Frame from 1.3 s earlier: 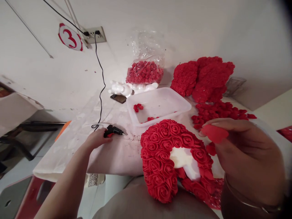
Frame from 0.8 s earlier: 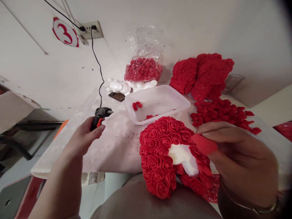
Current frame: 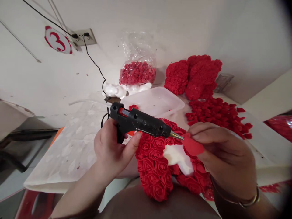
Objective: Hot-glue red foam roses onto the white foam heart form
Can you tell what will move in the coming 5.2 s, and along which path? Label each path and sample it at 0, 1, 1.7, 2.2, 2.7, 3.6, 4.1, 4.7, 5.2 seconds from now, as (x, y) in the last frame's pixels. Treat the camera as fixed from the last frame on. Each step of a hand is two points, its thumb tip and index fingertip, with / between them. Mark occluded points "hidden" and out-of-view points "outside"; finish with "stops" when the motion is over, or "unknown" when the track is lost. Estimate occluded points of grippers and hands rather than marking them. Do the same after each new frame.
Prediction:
black hot glue gun: (136, 122) (136, 124) (105, 127) (116, 136) (113, 138) stops
rose-covered white foam heart form: (170, 158) (170, 158) (170, 158) (170, 158) (161, 139) (158, 134) (155, 132) (160, 131) (160, 130)
red foam petal: (193, 145) (194, 143) (191, 168) (178, 157) (166, 131) (159, 156) (155, 156) hidden hidden
left hand: (139, 130)/(124, 129) (134, 130)/(124, 134) (108, 135)/(99, 132) (115, 142)/(111, 137) (148, 182)/(149, 163) (150, 171)/(149, 152) (151, 169)/(150, 151) (146, 161)/(146, 144) (149, 161)/(148, 144)
right hand: (192, 144)/(195, 143) (192, 141)/(196, 142) (194, 164)/(194, 169) (180, 156)/(180, 161) (172, 130)/(168, 130) (164, 151)/(161, 154) (160, 150)/(158, 154) (166, 152)/(166, 154) (159, 144)/(160, 154)

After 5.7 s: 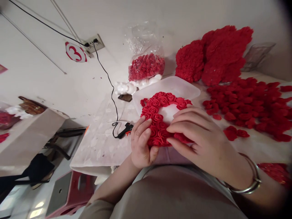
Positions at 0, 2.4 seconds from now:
rose-covered white foam heart form: (165, 119) (169, 127)
left hand: (157, 148)/(150, 129) (149, 153)/(136, 121)
right hand: (170, 133)/(168, 135) (223, 134)/(195, 110)

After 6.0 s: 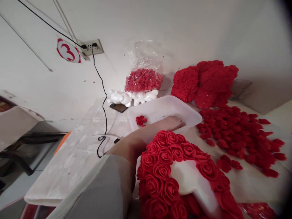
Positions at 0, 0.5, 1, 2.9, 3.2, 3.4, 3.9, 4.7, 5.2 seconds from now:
black hot glue gun: (117, 141) (117, 141) hidden (118, 145) (100, 135) (112, 139) (143, 154) (141, 156) (140, 156)
red foam petal: hidden (157, 109) (167, 110) (232, 202) (219, 208) (214, 206) (211, 202) stops

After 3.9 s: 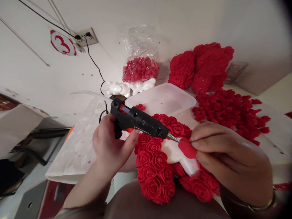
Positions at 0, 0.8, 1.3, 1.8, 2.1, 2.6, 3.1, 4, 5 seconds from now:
black hot glue gun: (136, 120) (134, 122) (133, 123) (135, 124) (137, 124) (107, 115) (119, 129) (111, 134) (111, 134)
red foam petal: (188, 148) (186, 148) (187, 148) (187, 147) (189, 147) (185, 155) (176, 151) (167, 144) hidden
left hand: (135, 128)/(122, 121) (132, 127)/(120, 127) (128, 128)/(119, 130) (129, 127)/(120, 130) (131, 128)/(120, 132) (110, 122)/(103, 119) (118, 133)/(113, 130) (151, 200)/(156, 151) (157, 197)/(155, 149)
right hand: (194, 145)/(196, 152) (194, 145)/(194, 152) (194, 144)/(196, 152) (194, 144)/(194, 151) (194, 145)/(197, 151) (196, 152)/(195, 161) (184, 146)/(182, 155) (174, 140)/(169, 146) (171, 141)/(162, 143)

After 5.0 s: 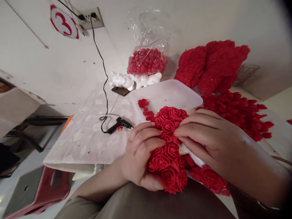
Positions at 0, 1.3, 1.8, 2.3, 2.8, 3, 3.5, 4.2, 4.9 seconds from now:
left hand: (168, 195)/(166, 144) (171, 179)/(168, 140) (171, 176)/(168, 138) (164, 171)/(164, 136) (173, 178)/(174, 130) (175, 179)/(174, 132) (140, 130)/(150, 106) (151, 115)/(149, 112) (151, 94)/(152, 94)
right hand: (182, 137)/(173, 139) (176, 129)/(173, 134) (173, 127)/(172, 134) (195, 133)/(185, 130) (187, 141)/(181, 142) (188, 141)/(182, 144) (224, 139)/(210, 122) (213, 113)/(205, 114) (213, 110)/(207, 107)

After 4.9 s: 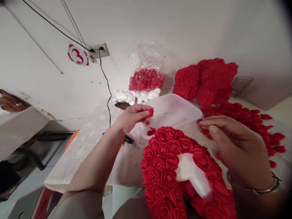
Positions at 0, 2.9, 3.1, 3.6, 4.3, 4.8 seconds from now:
black hot glue gun: (128, 140) (124, 131) (134, 131) (142, 134) (142, 136) (142, 138)
red foam petal: (150, 113) (194, 185) (193, 184) (192, 183) (190, 181) (194, 184)
left hand: (150, 111)/(152, 111) (123, 146)/(118, 136) (131, 146)/(124, 136) (138, 146)/(129, 142) (136, 146)/(127, 147) (134, 147)/(127, 148)
right hand: (207, 127)/(201, 124) (208, 181)/(200, 190) unknown

